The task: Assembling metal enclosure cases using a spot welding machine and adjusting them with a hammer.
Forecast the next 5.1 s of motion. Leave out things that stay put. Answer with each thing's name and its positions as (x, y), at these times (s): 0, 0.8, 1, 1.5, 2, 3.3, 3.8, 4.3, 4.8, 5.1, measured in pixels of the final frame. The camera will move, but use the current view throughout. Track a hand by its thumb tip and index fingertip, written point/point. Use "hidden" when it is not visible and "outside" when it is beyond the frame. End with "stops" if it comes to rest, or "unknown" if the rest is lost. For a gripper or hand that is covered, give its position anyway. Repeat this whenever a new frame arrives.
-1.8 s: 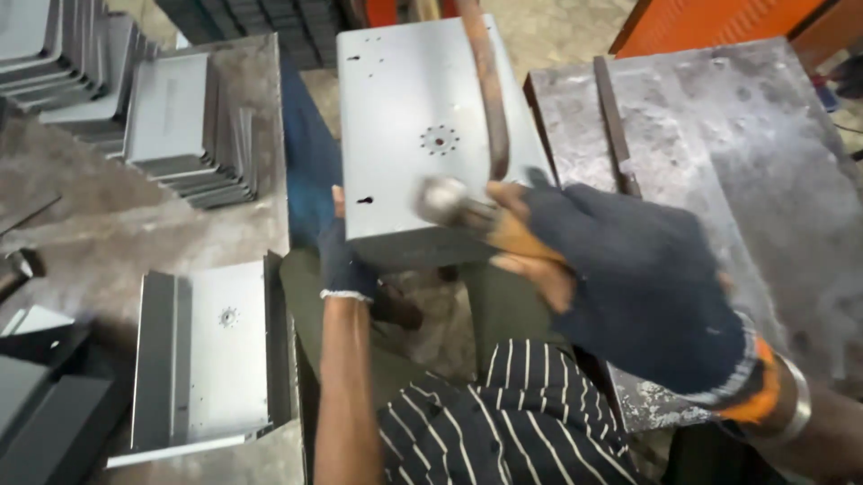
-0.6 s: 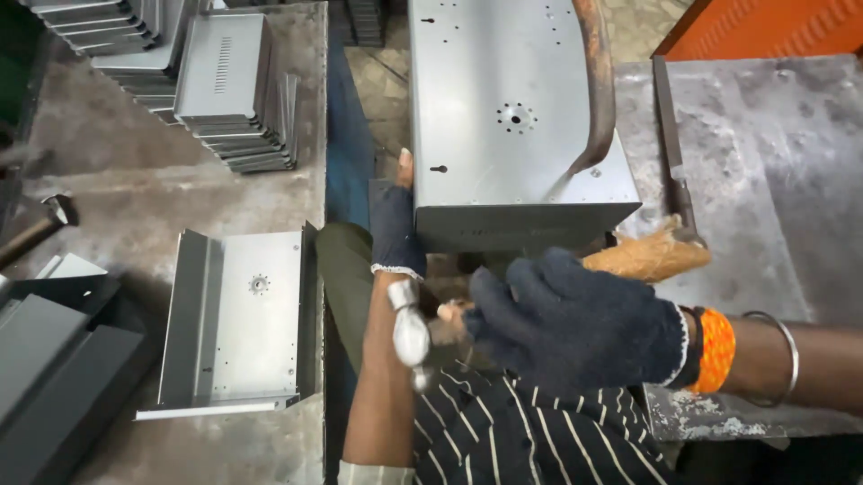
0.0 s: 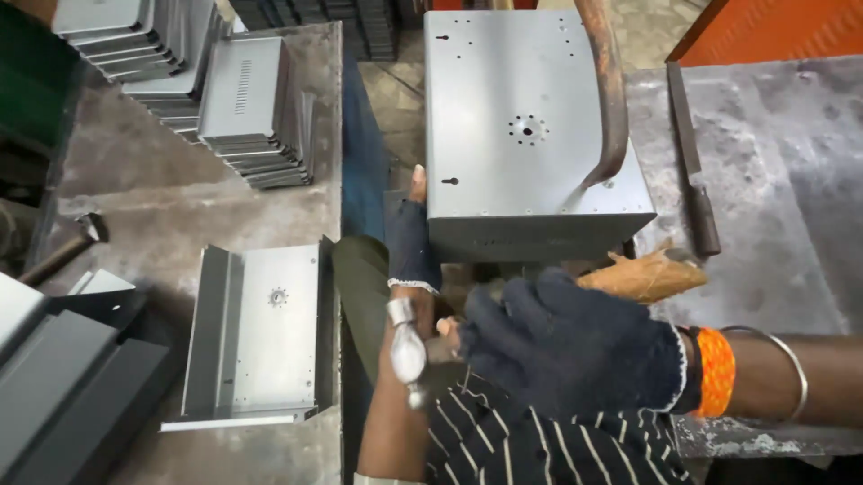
ball-peen hammer with wooden handle: (539, 317) (710, 169) (730, 159) (755, 168) stops
grey metal enclosure case: (529, 132) (514, 126) (519, 131) (620, 126) (651, 180) (694, 152) (694, 147) (683, 122) (684, 146) (549, 267)
left hand: (416, 169)/(437, 175) (399, 174)/(421, 175) (423, 182)/(420, 168) (489, 132)/(477, 129) (534, 134)/(529, 121) (554, 203)/(540, 133) (551, 208)/(534, 138) (547, 180)/(527, 120) (472, 157)/(524, 143) (391, 214)/(432, 191)
right hand: (501, 332)/(473, 299) (671, 207)/(672, 182) (640, 179)/(648, 175) (631, 202)/(623, 189) (566, 244)/(573, 217) (637, 114)/(667, 141) (630, 116)/(658, 144) (620, 91)/(651, 118) (617, 111)/(649, 134) (625, 197)/(632, 236)

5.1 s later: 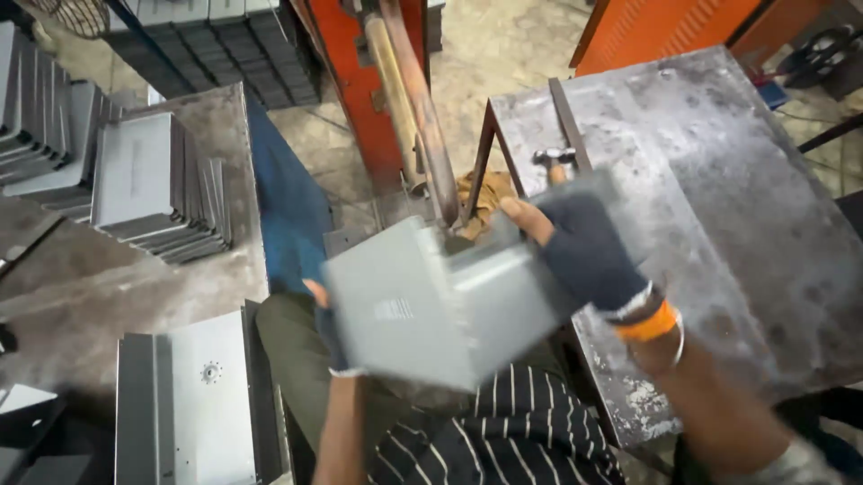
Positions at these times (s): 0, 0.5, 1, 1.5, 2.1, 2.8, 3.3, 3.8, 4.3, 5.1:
grey metal enclosure case: (465, 290) (366, 150) (376, 101) (373, 108) (391, 78) (380, 113) (704, 281) (779, 159) (774, 152) (774, 152)
grey metal enclosure case: (196, 401) (196, 401) (196, 401) (196, 401) (196, 401) (196, 401) (196, 401) (196, 401) (196, 401) (350, 238)
left hand: (310, 269)/(351, 238) (432, 172)/(400, 196) (422, 154)/(393, 180) (414, 161)/(390, 184) (424, 137)/(399, 153) (431, 163)/(404, 172) (795, 351)/(776, 293) (550, 249)/(546, 258) (265, 363)/(236, 374) (127, 205)/(113, 179)
right hand: (507, 215)/(527, 247) (488, 241)/(485, 172) (477, 228)/(476, 172) (475, 227)/(475, 177) (483, 177)/(478, 147) (494, 168)/(475, 152) outside/(827, 270) (667, 171)/(686, 163) (365, 299)/(369, 294) (356, 288)/(376, 224)

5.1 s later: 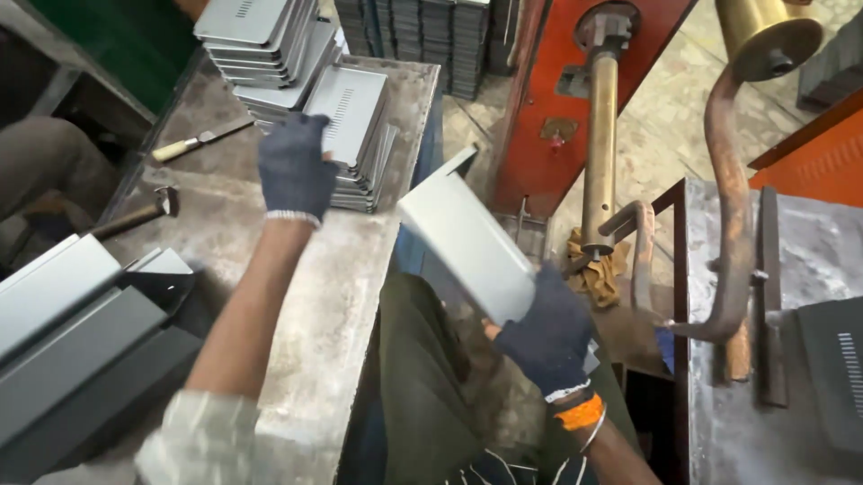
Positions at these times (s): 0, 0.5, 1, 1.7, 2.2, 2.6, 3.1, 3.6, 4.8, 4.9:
grey metal enclosure case: (488, 263) (493, 258) (489, 261) (573, 149) outside (855, 275) (715, 261) (665, 257) (643, 257) (647, 247)
small vented metal end panel: (343, 116) (343, 116) (363, 171) (355, 372) (447, 397) (475, 310) (502, 302) (492, 277) (539, 305) (544, 298)
left hand: (325, 153)/(326, 127) (306, 192)/(289, 139) (356, 215)/(366, 211) (210, 265)/(208, 247) (365, 295)/(380, 287) (490, 291)/(517, 293) (518, 302)/(554, 295) (503, 299)/(534, 301) (531, 294)/(562, 283) (537, 299)/(568, 284)
right hand: (487, 324)/(535, 272) (501, 308)/(546, 269) (501, 324)/(561, 284) (851, 406)/(756, 296) outside outside/(861, 317) (813, 379)/(780, 309) (671, 382)/(660, 355) (642, 385)/(638, 355) (639, 380)/(635, 351)

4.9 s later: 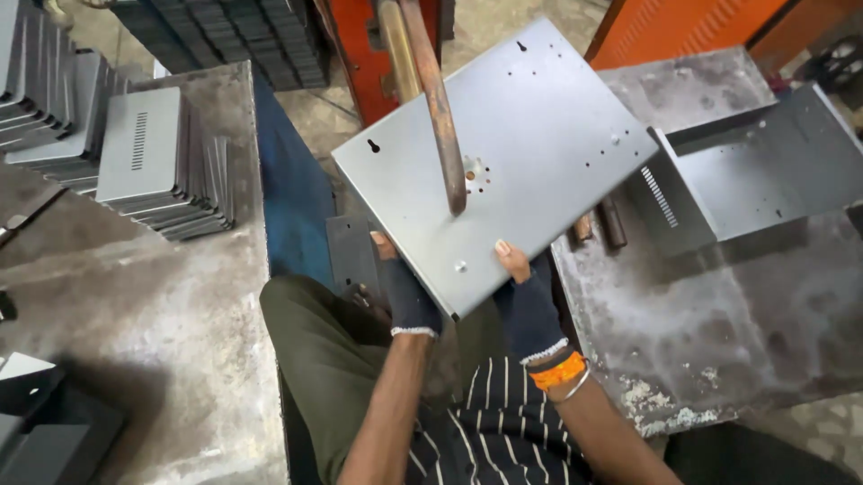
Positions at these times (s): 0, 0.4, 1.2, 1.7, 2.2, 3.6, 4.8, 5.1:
grey metal enclosure case: (494, 164) (503, 121) (509, 102) (517, 91) (513, 135) (516, 121) (503, 106) (483, 118)
small vented metal end panel: (391, 240) (393, 214) (397, 157) (398, 157) (446, 242) hidden hidden hidden
left hand: (378, 243)/(412, 220) (466, 272)/(408, 195) (467, 239)/(398, 167) (466, 247)/(400, 163) (379, 212)/(362, 176) (413, 217)/(429, 197) (424, 230)/(403, 196) (391, 231)/(377, 206)
right hand: (506, 277)/(493, 255) (502, 185)/(500, 176) (515, 170)/(508, 169) (513, 173)/(506, 155) (561, 209)/(556, 196) (598, 177)/(575, 174) (569, 165)/(544, 164) (547, 158)/(530, 156)

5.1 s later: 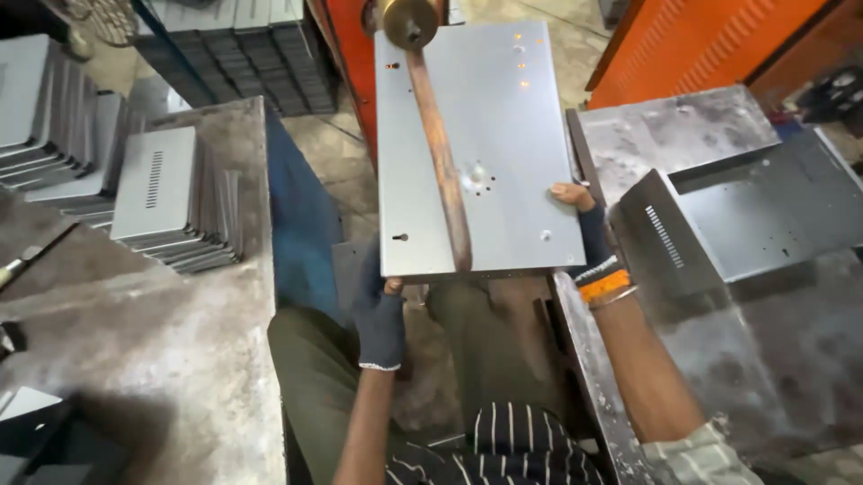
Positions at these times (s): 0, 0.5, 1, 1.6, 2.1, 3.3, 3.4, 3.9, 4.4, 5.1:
grey metal enclosure case: (479, 155) (410, 150) (421, 144) (466, 261) (544, 193) (539, 178) (531, 174) (548, 205) (448, 335) (321, 239)
small vented metal end panel: hidden hidden hidden (406, 273) (437, 261) (423, 246) (419, 242) (435, 269) (436, 334) hidden
left hand: (392, 271)/(377, 246) (327, 263)/(333, 258) (327, 251)/(332, 243) (425, 230)/(381, 206) (449, 265)/(416, 205) (439, 248)/(403, 189) (436, 246)/(402, 188) (364, 245)/(424, 210) (348, 334)/(368, 319) (408, 213)/(385, 229)
right hand: (544, 191)/(527, 188) (503, 202)/(486, 198) (504, 201)/(492, 192) (509, 191)/(510, 166) (475, 182)/(506, 197) (467, 170)/(497, 182) (467, 175)/(493, 184) (475, 190)/(506, 204) (529, 273)/(526, 294) (461, 284)/(470, 206)

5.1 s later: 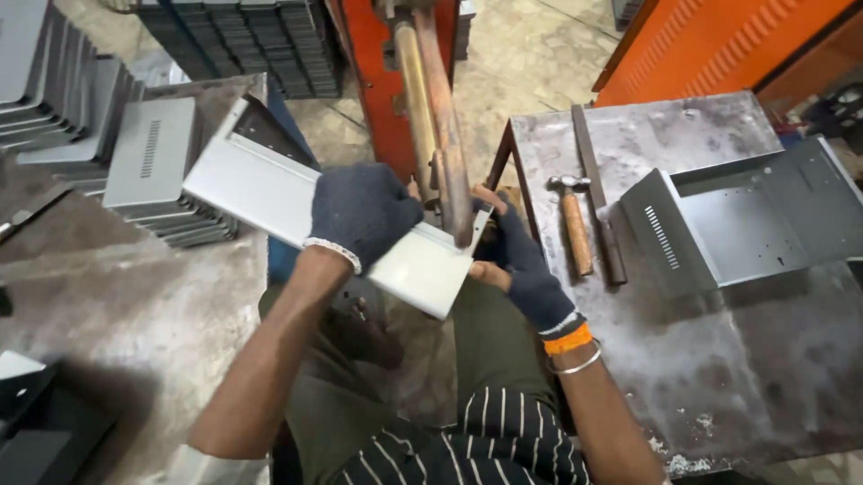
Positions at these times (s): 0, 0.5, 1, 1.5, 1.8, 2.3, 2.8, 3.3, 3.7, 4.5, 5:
grey metal enclosure case: (330, 209) (330, 187) (328, 186) (339, 174) (335, 160) (330, 165) (435, 338) (801, 240) (814, 184) (632, 156) hidden
left hand: (419, 191)/(395, 206) (413, 180)/(386, 194) (413, 183)/(393, 192) (434, 169)/(406, 169) (433, 162)/(409, 162) (433, 168)/(408, 169) (504, 283)/(479, 302) outside (662, 302)/(662, 293) (287, 273)/(283, 262) (124, 315)/(109, 299)
right hand: (467, 266)/(482, 190) (460, 256)/(477, 200) (467, 257)/(478, 207) (484, 196)/(476, 178) (493, 190)/(485, 172) (481, 201)/(480, 176) (572, 241)/(539, 268) outside/(831, 271) outside (333, 298)/(335, 289) (233, 319)/(237, 314)

